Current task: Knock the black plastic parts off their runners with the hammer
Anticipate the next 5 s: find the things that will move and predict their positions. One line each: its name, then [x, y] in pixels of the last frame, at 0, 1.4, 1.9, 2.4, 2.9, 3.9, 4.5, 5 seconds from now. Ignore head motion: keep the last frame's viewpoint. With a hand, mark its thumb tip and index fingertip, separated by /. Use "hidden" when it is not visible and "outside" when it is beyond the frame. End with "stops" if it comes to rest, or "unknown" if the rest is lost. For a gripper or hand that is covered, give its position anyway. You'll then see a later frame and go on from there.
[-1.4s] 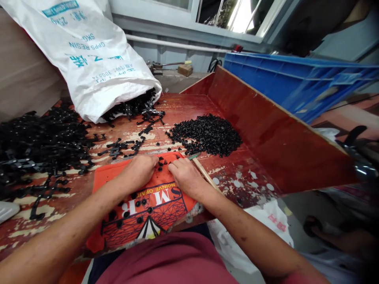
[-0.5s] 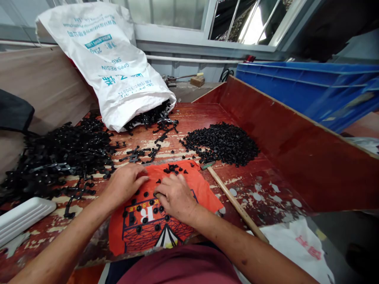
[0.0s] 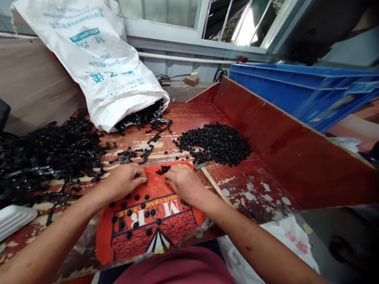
small black plastic cap: hidden hidden [164, 170] [149, 179] [143, 180] stops
small black plastic cap: hidden hidden hidden hidden hidden [164, 167] [171, 173] [149, 174]
left hand: [145, 178]/[142, 185] [141, 175]/[143, 180] [149, 157]/[152, 157] [142, 149]/[146, 150] [149, 152]/[151, 155] [135, 156]/[137, 158] [159, 150]/[159, 154] [133, 173]/[132, 176]
right hand: [170, 179]/[167, 181] [149, 188]/[152, 194] [168, 172]/[165, 172] [150, 180]/[155, 184] [155, 177]/[155, 178] [170, 164]/[166, 164] [173, 174]/[171, 176] [151, 172]/[150, 174]

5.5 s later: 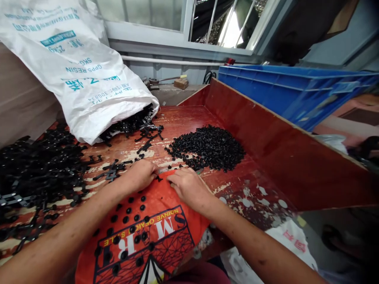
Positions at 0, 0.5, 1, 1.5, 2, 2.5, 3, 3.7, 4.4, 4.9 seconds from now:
small black plastic cap: hidden hidden [167, 178] [159, 192] [159, 192] [159, 192] [159, 192] hidden hidden hidden
left hand: [152, 174]/[154, 180] [149, 166]/[147, 169] [151, 179]/[149, 178] [160, 176]/[165, 178] [157, 172]/[157, 175] [155, 200]/[153, 199] [191, 233]/[194, 209] [155, 190]/[151, 193] [146, 193]/[149, 192] [163, 184]/[162, 181]
right hand: [174, 182]/[170, 183] [159, 180]/[158, 183] [168, 176]/[159, 177] [179, 171]/[174, 175] [172, 183]/[168, 185] [173, 181]/[168, 183] [174, 178]/[171, 177] [170, 187]/[163, 190] [161, 195]/[153, 186] [215, 167]/[216, 161]

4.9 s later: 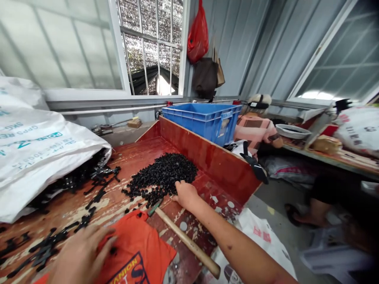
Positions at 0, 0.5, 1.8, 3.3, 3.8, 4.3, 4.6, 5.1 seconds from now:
small black plastic cap: hidden hidden hidden hidden [157, 197] [119, 269] [129, 260] hidden
left hand: [114, 238]/[116, 233] [147, 198]/[150, 202] [99, 277]/[103, 277] [135, 198]/[133, 197] outside outside outside outside
right hand: [173, 194]/[174, 186] [163, 191]/[163, 184] [137, 244]/[123, 247] [156, 200]/[155, 194] [158, 196]/[157, 196] [123, 263]/[124, 266] [133, 258]/[133, 264] outside

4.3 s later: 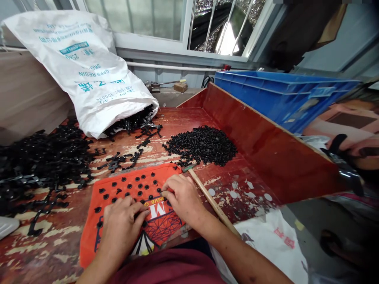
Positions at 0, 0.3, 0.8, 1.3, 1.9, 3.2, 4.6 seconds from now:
left hand: [146, 209]/[145, 214] [145, 211]/[144, 213] [132, 205]/[133, 201] [171, 200]/[172, 205] [144, 198]/[140, 205] [127, 255]/[134, 243] unknown
right hand: [164, 192]/[165, 194] [169, 193]/[170, 197] [154, 204]/[154, 206] [205, 179]/[200, 180] [187, 160]/[187, 155] [157, 265]/[158, 264] [203, 163]/[203, 158]

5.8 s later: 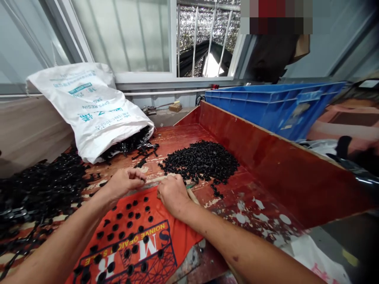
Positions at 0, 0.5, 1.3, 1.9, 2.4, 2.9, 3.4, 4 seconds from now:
small black plastic cap: hidden hidden hidden hidden hidden hidden [184, 169] [162, 236]
left hand: [146, 182]/[145, 179] [149, 194]/[151, 194] [154, 179]/[154, 182] [155, 185]/[160, 185] [170, 185]/[171, 188] [162, 190]/[161, 196] [158, 233]/[164, 235] [155, 207]/[155, 213]
right hand: [154, 193]/[156, 188] [182, 179]/[180, 178] [178, 198]/[170, 198] [173, 198]/[169, 200] [181, 188]/[176, 188] [182, 183]/[182, 178] [182, 176]/[184, 170] [167, 229]/[167, 235]

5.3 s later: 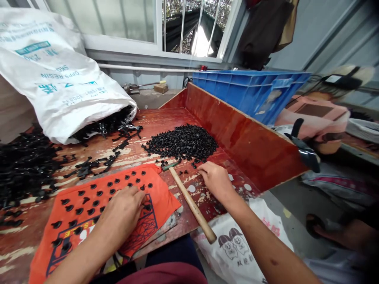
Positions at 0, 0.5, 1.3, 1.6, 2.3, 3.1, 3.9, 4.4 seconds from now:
left hand: [140, 199]/[141, 205] [140, 191]/[143, 192] [180, 171]/[182, 172] [176, 158]/[178, 161] [128, 216]/[130, 218] [136, 197]/[141, 202] [134, 203]/[138, 210] [110, 219]/[116, 216]
right hand: [198, 171]/[193, 172] [182, 174]/[175, 172] [188, 178]/[182, 179] [189, 176]/[181, 176] [153, 222]/[151, 225] [162, 209]/[159, 204] [188, 165]/[189, 161] [149, 191]/[154, 196]

